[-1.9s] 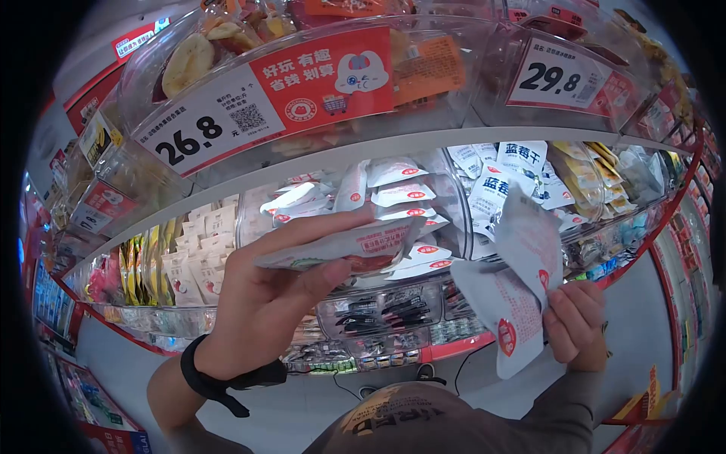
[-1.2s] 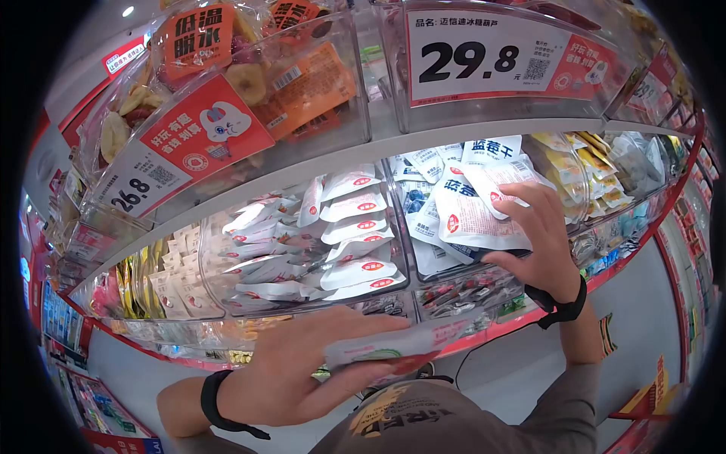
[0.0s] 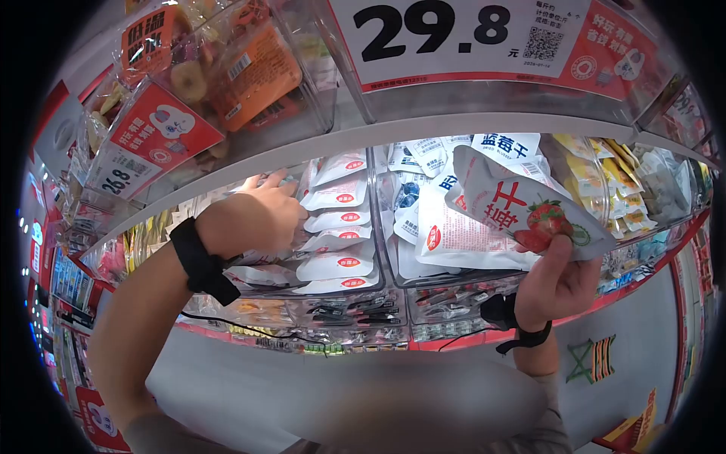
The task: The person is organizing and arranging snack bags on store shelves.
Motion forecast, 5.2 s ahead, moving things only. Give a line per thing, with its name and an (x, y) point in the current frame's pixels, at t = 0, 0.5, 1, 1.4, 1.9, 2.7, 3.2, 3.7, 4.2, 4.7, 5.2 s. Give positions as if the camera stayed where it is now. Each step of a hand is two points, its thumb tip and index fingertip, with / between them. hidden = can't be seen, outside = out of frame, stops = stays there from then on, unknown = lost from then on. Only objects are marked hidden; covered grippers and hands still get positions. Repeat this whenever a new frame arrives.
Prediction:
white dried strawberry pouch: (524, 208) (520, 210) (520, 208) (522, 205) (469, 303) (316, 168) hidden hidden hidden hidden hidden
white dried strawberry pouch: (542, 174) (542, 174) (542, 174) (542, 174) (542, 174) (542, 174) (542, 174) (542, 174) (501, 174) (296, 326) (211, 282)
left hand: (274, 232)/(296, 220) (278, 234)/(292, 215) (290, 204)/(301, 168) (306, 190)/(340, 152) (332, 329)/(361, 212) (276, 199)/(304, 154) (329, 152)/(327, 143) (331, 142)/(328, 129) (336, 164)/(342, 133) (273, 340)/(281, 272) (210, 292)/(201, 266)
right hand: (558, 238)/(570, 214) (553, 238)/(566, 217) (552, 238)/(563, 218) (553, 231)/(567, 211) (517, 322)/(538, 298) (514, 237)/(515, 219) (519, 249)/(523, 225) (542, 236)/(534, 194) (537, 207)/(516, 173) (361, 344)/(350, 289) (278, 301)/(235, 259)

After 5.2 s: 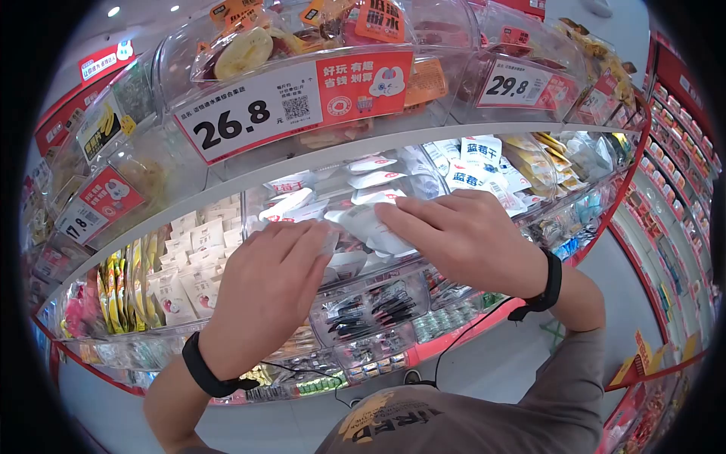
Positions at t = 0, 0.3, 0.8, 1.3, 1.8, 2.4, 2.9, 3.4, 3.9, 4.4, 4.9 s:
white dried strawberry pouch: (378, 226) (336, 175) hidden hidden hidden hidden hidden hidden hidden hidden hidden
white strawberry pouch with red label: (505, 201) (505, 201) (505, 201) (505, 201) (505, 201) (505, 201) (505, 201) (482, 200) (493, 175) (334, 184) hidden
left hand: (322, 269)/(327, 232) (304, 282)/(309, 245) (302, 279)/(309, 250) (296, 279)/(290, 273) (292, 277)/(287, 275) (287, 274)/(284, 276) (277, 275)/(275, 276) (277, 279)/(273, 280) (277, 278)/(273, 280) (282, 281)/(276, 282) (284, 278)/(278, 279)
right hand: (421, 240)/(394, 205) (372, 190)/(362, 173) (374, 141)/(365, 128) (377, 137)/(372, 125) (376, 144)/(376, 134) (360, 157)/(362, 148) (473, 222)/(475, 173) (492, 208)/(484, 185) (521, 181)/(518, 152) (360, 200)/(346, 184) (390, 124)/(378, 107)

